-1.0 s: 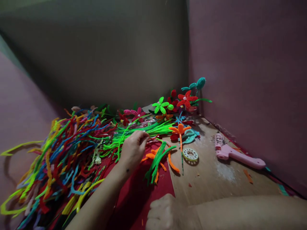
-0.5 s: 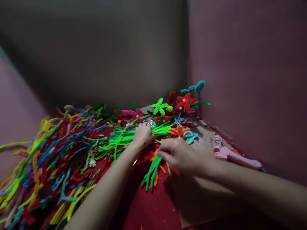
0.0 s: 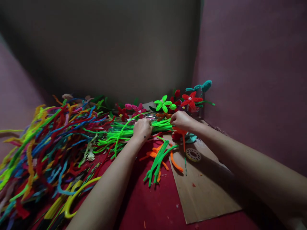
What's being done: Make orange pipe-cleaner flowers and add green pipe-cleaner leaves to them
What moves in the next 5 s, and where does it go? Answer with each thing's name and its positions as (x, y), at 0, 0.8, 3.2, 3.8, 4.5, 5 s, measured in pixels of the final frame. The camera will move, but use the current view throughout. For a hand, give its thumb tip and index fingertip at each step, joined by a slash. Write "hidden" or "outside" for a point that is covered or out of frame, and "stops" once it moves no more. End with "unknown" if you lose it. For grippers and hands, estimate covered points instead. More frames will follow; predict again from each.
pair of long green pipe cleaners: hidden hidden hidden (132, 142) (130, 147) (144, 160)
left hand: (152, 127)/(151, 127) (152, 125)/(150, 125) (164, 127)/(162, 117) (147, 142)/(150, 146) (134, 141)/(133, 144) (150, 155)/(145, 159)

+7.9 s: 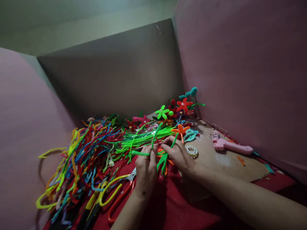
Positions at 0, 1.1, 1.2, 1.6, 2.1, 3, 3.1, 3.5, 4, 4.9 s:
pair of long green pipe cleaners: (161, 152) (165, 153) (164, 154) (158, 168) (157, 162) (161, 163) (160, 166) (157, 172) (151, 171) (161, 160)
left hand: (156, 149)/(160, 147) (160, 146)/(166, 141) (161, 147)/(167, 140) (156, 148)/(157, 140) (134, 142)/(141, 139) (136, 145)/(141, 147) (133, 144)/(139, 147) (129, 144)/(133, 148) (126, 144)/(126, 152) (97, 142)/(107, 154)
right hand: (162, 144)/(164, 146) (185, 120)/(178, 139) (181, 125)/(175, 146) (173, 149)/(166, 175) (182, 128)/(182, 140) (186, 124)/(184, 139) (183, 126)/(183, 140) (177, 134)/(172, 148) (175, 166)/(165, 187) (210, 129)/(210, 143)

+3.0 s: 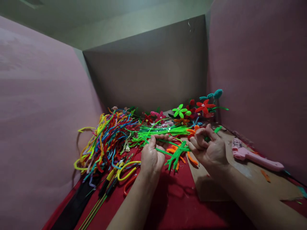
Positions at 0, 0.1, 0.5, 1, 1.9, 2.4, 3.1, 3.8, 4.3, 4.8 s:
pair of long green pipe cleaners: (177, 155) (176, 157) (173, 162) (168, 159) (180, 151) (171, 143) (182, 134) (175, 148) (168, 147) (174, 148)
left hand: (154, 135)/(159, 138) (152, 134)/(158, 137) (149, 133)/(152, 137) (145, 133)/(145, 139) (126, 125)/(133, 136) (141, 88)/(155, 102) (169, 118)/(171, 118) (173, 136)/(172, 138) (166, 136)/(165, 136) (175, 142)/(174, 142)
right hand: (207, 124)/(204, 137) (205, 125)/(203, 138) (197, 131)/(192, 142) (197, 157)/(183, 173) (237, 132)/(234, 145) (211, 148)/(201, 142) (183, 137)/(184, 143) (178, 155)/(177, 158) (187, 166)/(189, 176) (174, 150)/(175, 154)

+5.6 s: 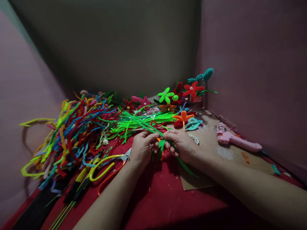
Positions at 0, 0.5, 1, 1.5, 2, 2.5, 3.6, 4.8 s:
pair of long green pipe cleaners: (161, 135) (164, 134) (161, 136) (161, 139) (161, 143) (160, 142) (162, 136) (165, 133)
left hand: (160, 133)/(156, 137) (163, 134)/(164, 135) (159, 136)/(159, 139) (162, 139)/(165, 140) (162, 144)/(165, 144) (159, 143)/(162, 144) (156, 137)/(156, 140) (164, 136)/(163, 138)
right hand: (163, 137)/(164, 140) (165, 135)/(168, 138) (163, 137)/(166, 140) (165, 142)/(165, 142) (165, 145)/(172, 146) (163, 145)/(168, 147) (166, 139)/(170, 142) (166, 139)/(167, 141)

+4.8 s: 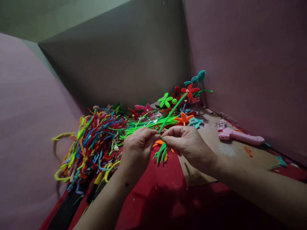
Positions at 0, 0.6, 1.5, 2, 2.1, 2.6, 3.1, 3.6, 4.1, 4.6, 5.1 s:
pair of long green pipe cleaners: (161, 134) (158, 139) (166, 166) (170, 166) (171, 168) (167, 182) (163, 169) (166, 166) (169, 166) stops
left hand: (160, 137)/(160, 139) (155, 137)/(152, 145) (148, 146)/(147, 151) (150, 144)/(149, 151) (150, 145)/(148, 151) (153, 147)/(153, 150) (155, 140)/(154, 143) (155, 139)/(155, 142) (155, 140)/(155, 141) (155, 143)/(159, 142) (153, 142)/(155, 143)
right hand: (162, 139)/(163, 141) (162, 144)/(161, 146) (168, 172)/(178, 181) (156, 147)/(159, 154) (157, 150)/(159, 156) (156, 155)/(159, 159) (154, 147)/(155, 152) (156, 149)/(157, 151) (156, 150)/(153, 145) (156, 152)/(147, 143) (155, 152)/(148, 143)

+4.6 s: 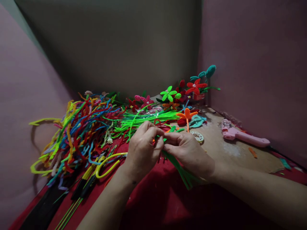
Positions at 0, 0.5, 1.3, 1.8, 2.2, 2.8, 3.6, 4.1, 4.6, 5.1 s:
pair of long green pipe cleaners: (177, 164) (176, 164) (177, 161) (176, 161) (177, 165) (176, 164) (180, 166) (180, 163) (181, 163) (170, 154)
left hand: (160, 136)/(164, 136) (157, 135)/(160, 137) (150, 140)/(141, 154) (159, 136)/(159, 138) (161, 141)/(160, 141) (161, 136)/(159, 142) (162, 137)/(161, 139) (163, 135)/(161, 139) (165, 132)/(162, 139) (156, 127)/(152, 134)
right hand: (161, 146)/(151, 136) (161, 147)/(152, 136) (162, 145)/(158, 133) (163, 146)/(158, 129) (163, 150)/(156, 130) (161, 149)/(159, 151) (163, 152)/(163, 157) (161, 148)/(163, 154) (162, 147)/(162, 152) (160, 151)/(160, 157)

